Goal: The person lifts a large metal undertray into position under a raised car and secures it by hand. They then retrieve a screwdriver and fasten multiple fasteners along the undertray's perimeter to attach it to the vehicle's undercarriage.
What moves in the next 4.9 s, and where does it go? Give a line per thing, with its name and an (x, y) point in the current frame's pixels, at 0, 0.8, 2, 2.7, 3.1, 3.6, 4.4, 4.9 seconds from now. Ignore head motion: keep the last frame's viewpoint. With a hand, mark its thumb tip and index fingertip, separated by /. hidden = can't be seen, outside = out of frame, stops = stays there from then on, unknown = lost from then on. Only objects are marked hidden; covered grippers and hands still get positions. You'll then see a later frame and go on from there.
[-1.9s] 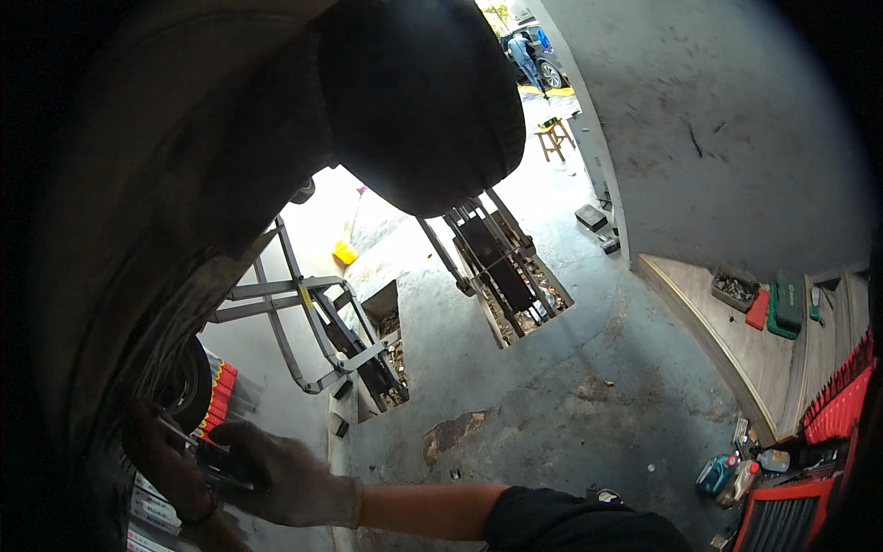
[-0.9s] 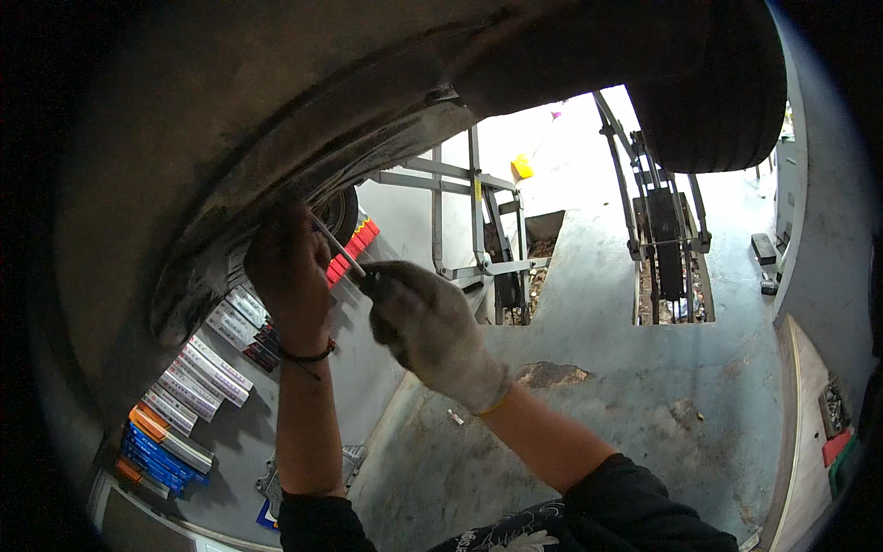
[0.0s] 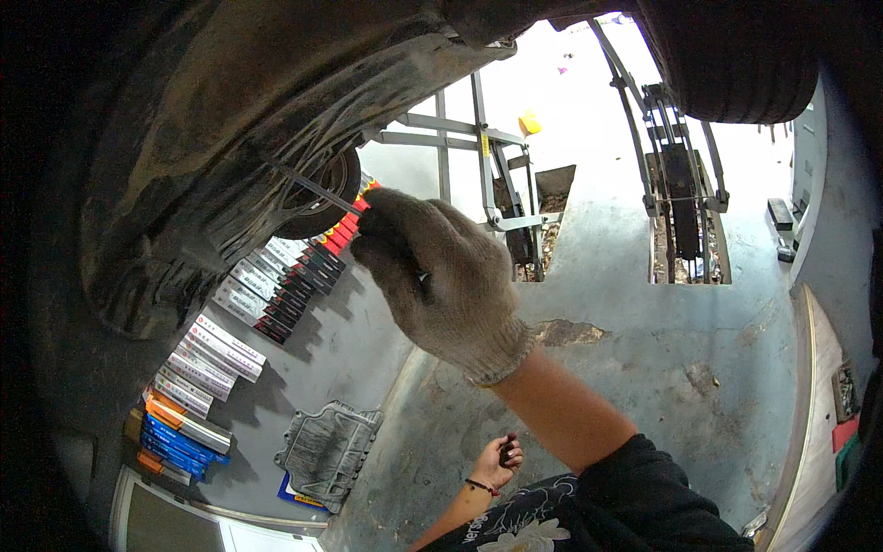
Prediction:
dark green-handled screwdriver: (362, 217) (346, 229) (410, 402) (368, 439) (343, 407) (344, 367) (302, 282) (278, 270)
handful of small dark fasteners: (508, 450) (510, 441) (446, 468) (352, 455) (327, 420) hidden hidden hidden
left hand: (506, 440)/(512, 437) (506, 428)/(516, 427) (437, 457)/(448, 459) (349, 444)/(356, 443) (326, 412)/(332, 413) (334, 361)/(341, 365) (278, 258)/(285, 260) (250, 250)/(252, 252)
right hand: (370, 246)/(372, 208) (370, 252)/(356, 221) (419, 420)/(417, 403) (369, 443)/(372, 439) (344, 409)/(346, 410) (342, 369)/(348, 371) (301, 291)/(304, 281) (278, 278)/(282, 268)

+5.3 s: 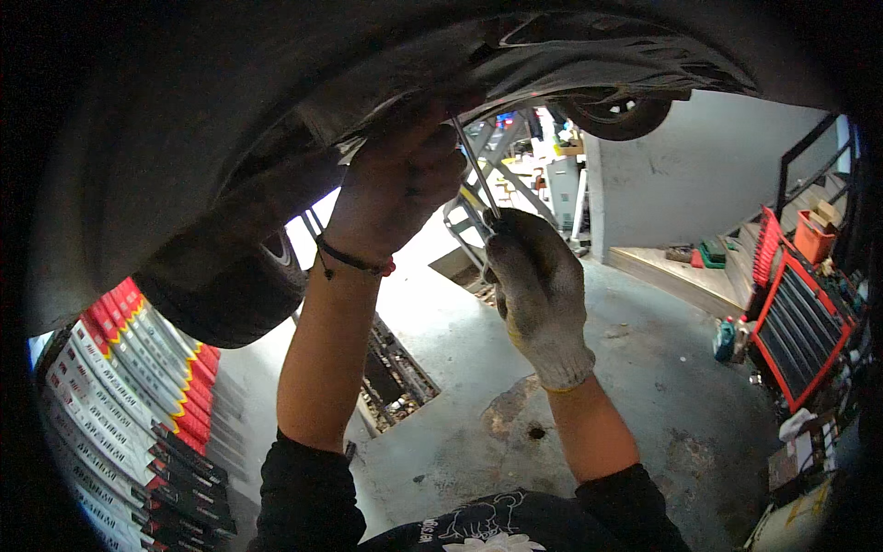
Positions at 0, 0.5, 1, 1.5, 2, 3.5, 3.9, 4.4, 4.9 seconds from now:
dark green-handled screwdriver: (495, 214) (504, 207) (510, 213) (525, 205) (545, 187) (524, 202) (506, 207) (532, 199) (517, 196)
left hand: (430, 108)/(475, 100) (440, 113)/(463, 112) (459, 112)/(463, 129) (455, 112)/(459, 125) (447, 113)/(436, 130) (477, 100)/(492, 111) (490, 107)/(493, 102) (477, 89)/(497, 104) (482, 94)/(498, 103)
right hand: (495, 242)/(491, 225) (497, 238)/(508, 218) (501, 241)/(507, 224) (517, 235)/(545, 189) (537, 221)/(554, 169) (545, 246)/(510, 246) (511, 248)/(518, 224) (525, 231)/(553, 198) (512, 229)/(545, 186)

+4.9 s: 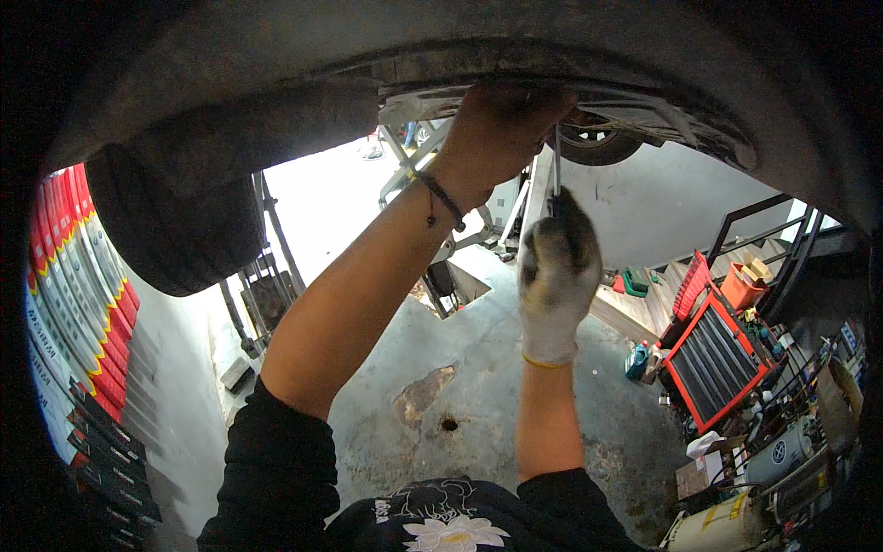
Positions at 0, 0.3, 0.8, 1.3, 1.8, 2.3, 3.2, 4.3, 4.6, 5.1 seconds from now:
dark green-handled screwdriver: (557, 195) (560, 194) (546, 187) (560, 192) (549, 197) (551, 189) (558, 192) (410, 478) (407, 488) (414, 482)
left hand: (572, 102)/(571, 113) (571, 103)/(570, 112) (564, 106)/(558, 110) (561, 102)/(556, 102) (561, 98)/(554, 96) (563, 107)/(553, 90) (458, 180)/(462, 217) (366, 456)/(372, 456) (367, 468)/(375, 468) (376, 460)/(380, 457)
right hand: (551, 222)/(578, 193) (546, 210)/(565, 183) (554, 195)/(533, 180) (579, 196)/(522, 180) (566, 209)/(532, 180) (551, 209)/(539, 179) (572, 212)/(545, 180) (410, 485)/(411, 470) (410, 501)/(409, 488) (418, 490)/(417, 482)

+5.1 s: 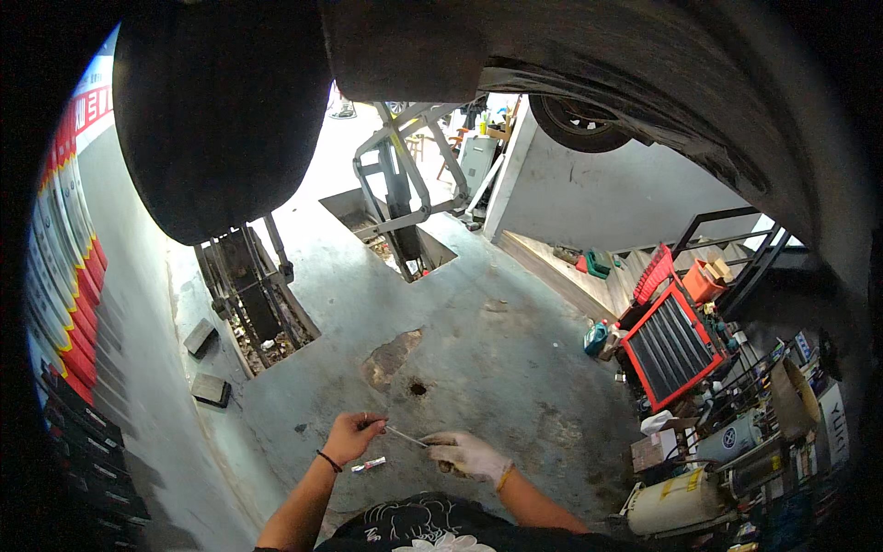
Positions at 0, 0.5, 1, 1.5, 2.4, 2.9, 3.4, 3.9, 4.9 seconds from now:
dark green-handled screwdriver: (422, 444) (447, 386) (525, 184) (527, 162) stops
left hand: (381, 424)/(384, 421) (411, 342)/(409, 341) (526, 96)/(521, 112) (538, 78)/(530, 91) (540, 96)/(548, 108) (555, 93)/(539, 108) (539, 124)/(539, 128) (539, 100)/(534, 115) (522, 102)/(512, 112)
right hand: (429, 452)/(423, 445) (447, 399)/(450, 384) (523, 201)/(521, 194) (517, 180)/(519, 173) (529, 175)/(515, 168) (501, 205)/(535, 192) (515, 199)/(514, 184) (540, 200)/(503, 194) (516, 190)/(533, 165)

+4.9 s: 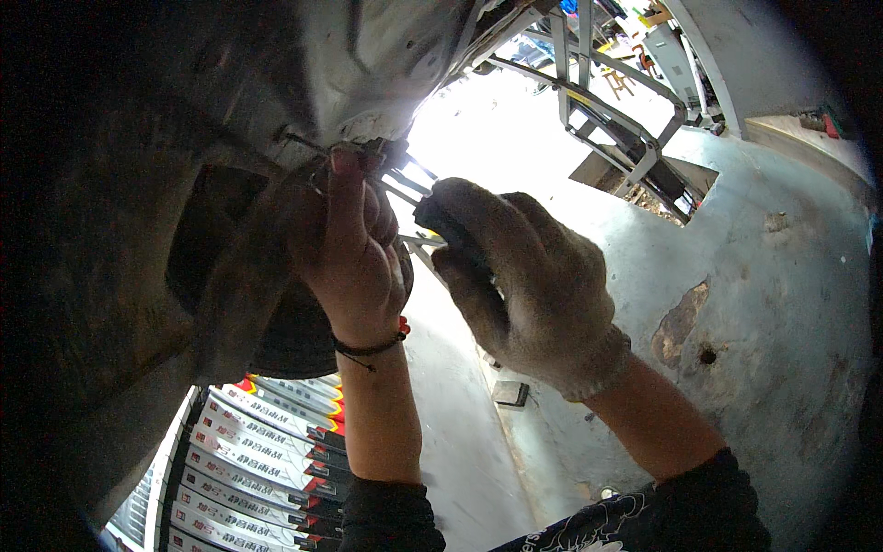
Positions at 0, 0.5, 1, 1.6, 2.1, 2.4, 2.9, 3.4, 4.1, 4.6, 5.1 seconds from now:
dark green-handled screwdriver: (419, 207) (411, 197) (391, 175) (398, 199) (405, 189) (385, 186) (380, 182) (608, 378) (636, 399) (629, 401) (635, 394)
handful of small dark fasteners: hidden hidden hidden hidden hidden hidden (569, 418) (577, 416) (589, 414) (577, 419) (582, 401)
screw with washer: hidden hidden hidden hidden hidden hidden hidden hidden hidden (574, 399) (555, 333)
left hand: (342, 167)/(373, 161) (360, 157)/(381, 168) (357, 143)/(383, 156) (334, 151)/(364, 169) (328, 139)/(358, 166) (338, 188)/(358, 193) (568, 404)/(576, 397) (567, 393)/(574, 392) (576, 397)/(589, 399) (562, 398)/(575, 395) (571, 382)/(583, 388)
right hand: (454, 256)/(453, 193) (443, 234)/(430, 171) (423, 233)/(409, 185) (399, 242)/(369, 190) (416, 218)/(403, 187) (401, 225)/(381, 178) (405, 233)/(385, 191) (607, 393)/(607, 371) (643, 412)/(640, 395) (635, 411)/(630, 396) (638, 404)/(633, 390)

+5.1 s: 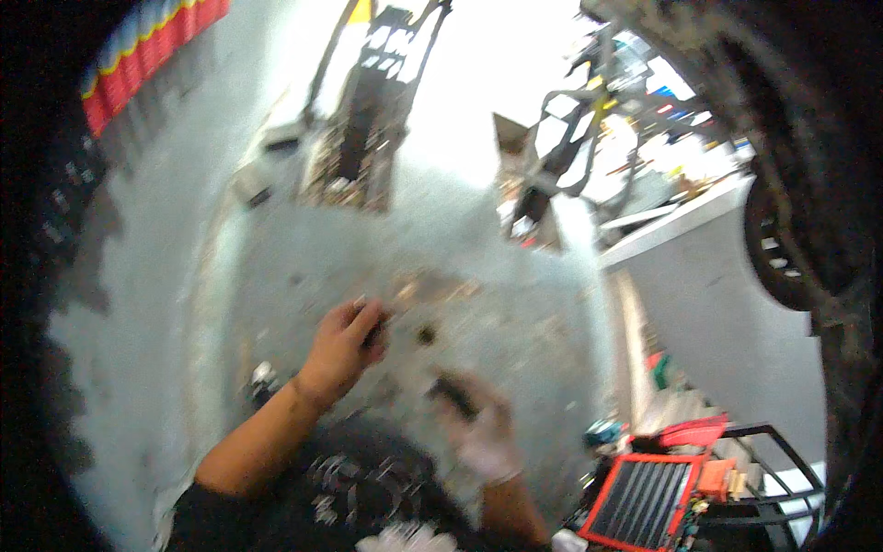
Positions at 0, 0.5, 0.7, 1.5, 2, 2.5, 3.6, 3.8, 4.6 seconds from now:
dark green-handled screwdriver: (439, 384) (581, 295) (676, 259) (801, 172) (803, 168) (813, 180) (823, 185) (818, 187) (832, 189)
screw with washer: (469, 266) (676, 169) (741, 141) hidden hidden hidden hidden hidden hidden
left hand: (380, 299)/(385, 318) (622, 179)/(600, 197) (737, 138)/(729, 164) unknown
right hand: (438, 400)/(438, 375) (567, 327)/(578, 308) (666, 289)/(659, 262) (794, 193)/(774, 178) (799, 184)/(776, 167) (810, 196)/(790, 178) (810, 199)/(814, 199) (808, 198)/(804, 198) (826, 199)/(830, 179)

